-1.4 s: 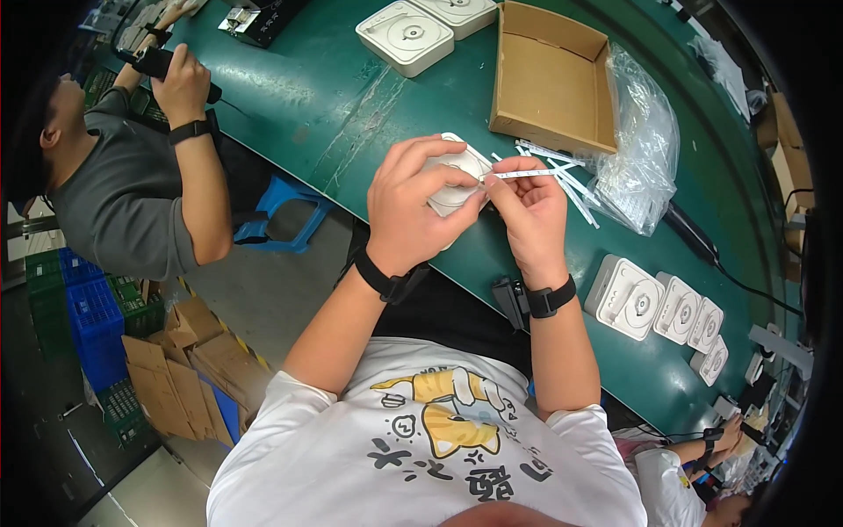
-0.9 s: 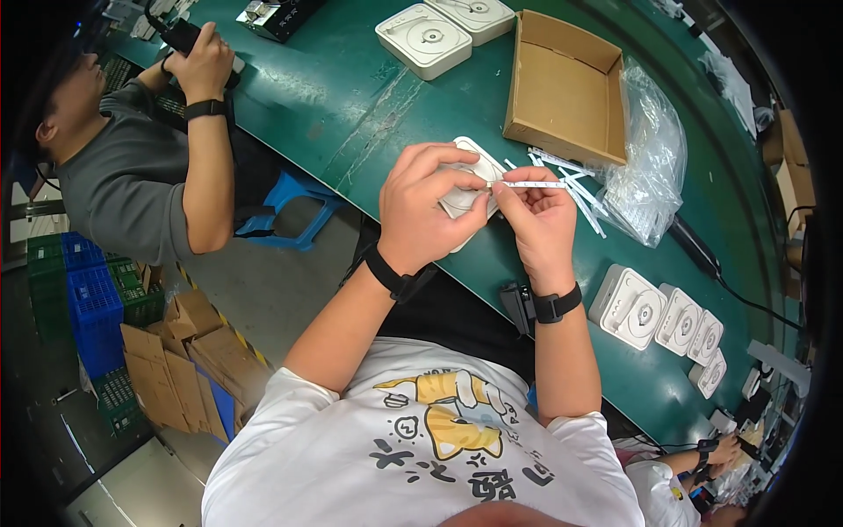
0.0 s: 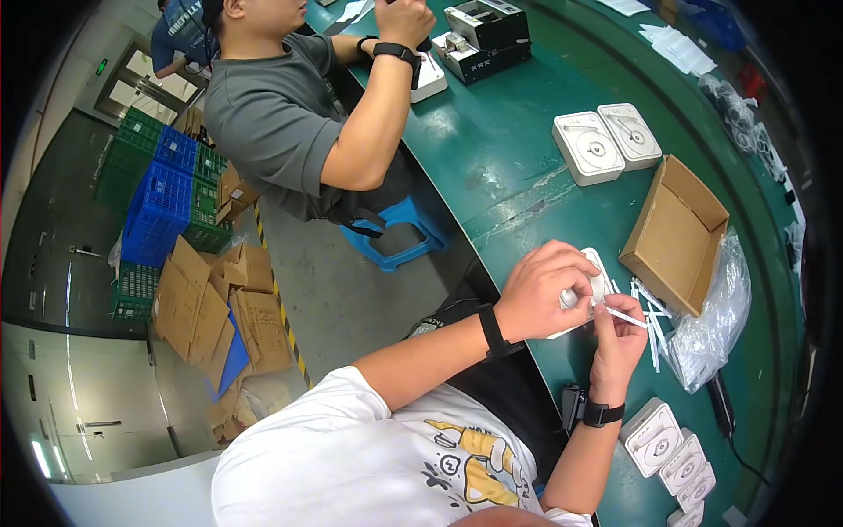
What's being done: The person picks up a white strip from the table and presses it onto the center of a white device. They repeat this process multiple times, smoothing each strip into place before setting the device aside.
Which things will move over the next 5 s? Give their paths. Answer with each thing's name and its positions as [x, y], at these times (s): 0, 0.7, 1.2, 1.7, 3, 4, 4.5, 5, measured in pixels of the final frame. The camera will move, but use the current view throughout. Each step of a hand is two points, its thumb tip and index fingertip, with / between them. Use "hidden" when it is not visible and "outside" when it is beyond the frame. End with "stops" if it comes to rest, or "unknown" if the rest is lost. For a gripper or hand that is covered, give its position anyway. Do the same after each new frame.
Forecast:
white square device: [580, 291] [580, 291] [580, 291] [580, 291] [580, 291] [580, 291] [580, 291] [586, 316]
thin white strip: [626, 318] [619, 313] [619, 312] [617, 311] [616, 303] [615, 308] [612, 314] hidden
left hand: [584, 299]/[583, 292] [546, 232]/[547, 232] [557, 269]/[558, 264] [572, 297]/[576, 284] [579, 302]/[579, 294] [581, 297]/[579, 292] [584, 297]/[581, 292] [579, 320]/[582, 299]
right hand: [595, 305]/[606, 299] [590, 300]/[598, 293] [590, 298]/[599, 292] [589, 296]/[598, 292] [588, 300]/[595, 295] [593, 297]/[603, 308] [596, 298]/[606, 327] [595, 303]/[624, 286]

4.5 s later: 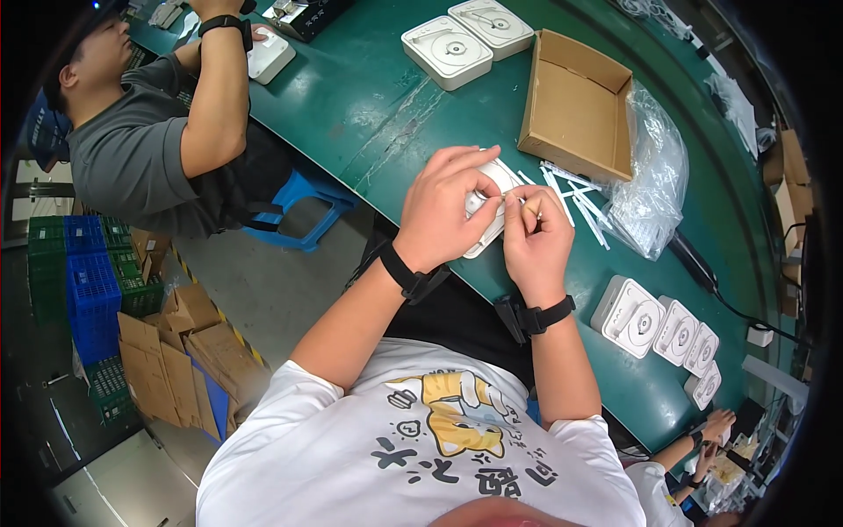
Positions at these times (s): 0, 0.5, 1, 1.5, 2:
white square device: [483, 207] [496, 221] [493, 221] [489, 219] [483, 222]
left hand: [493, 201]/[488, 198] [497, 226]/[491, 204] [496, 202]/[499, 188] [469, 198]/[465, 188] [472, 234]/[468, 203]
right hand: [507, 197]/[529, 223] [508, 202]/[533, 175] [504, 209]/[516, 186] [507, 214]/[496, 194] [500, 219]/[483, 197]

